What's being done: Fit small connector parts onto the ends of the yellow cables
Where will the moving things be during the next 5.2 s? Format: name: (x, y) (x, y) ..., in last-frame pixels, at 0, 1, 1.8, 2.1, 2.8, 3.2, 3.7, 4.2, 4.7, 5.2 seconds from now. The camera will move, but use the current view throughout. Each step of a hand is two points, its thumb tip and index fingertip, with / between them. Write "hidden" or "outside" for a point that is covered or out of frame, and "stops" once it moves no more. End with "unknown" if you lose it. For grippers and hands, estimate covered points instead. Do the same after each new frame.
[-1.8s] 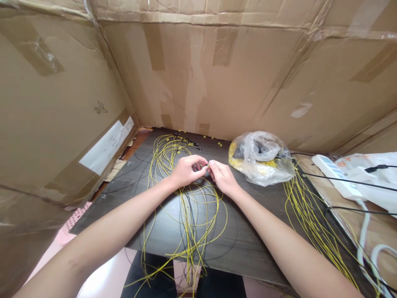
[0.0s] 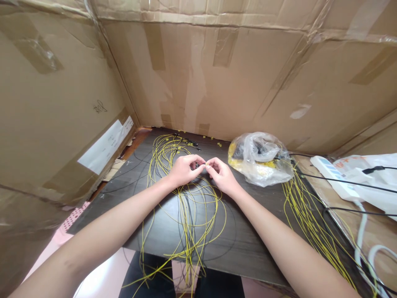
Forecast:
right hand: (205, 166)/(206, 168) (207, 164)/(206, 170) (207, 163)/(207, 171) (206, 163)/(207, 172) (207, 164)/(207, 169) (207, 164)/(207, 171) (207, 162)/(210, 174) (207, 163)/(208, 173) (208, 164)/(211, 173) (207, 161)/(211, 176)

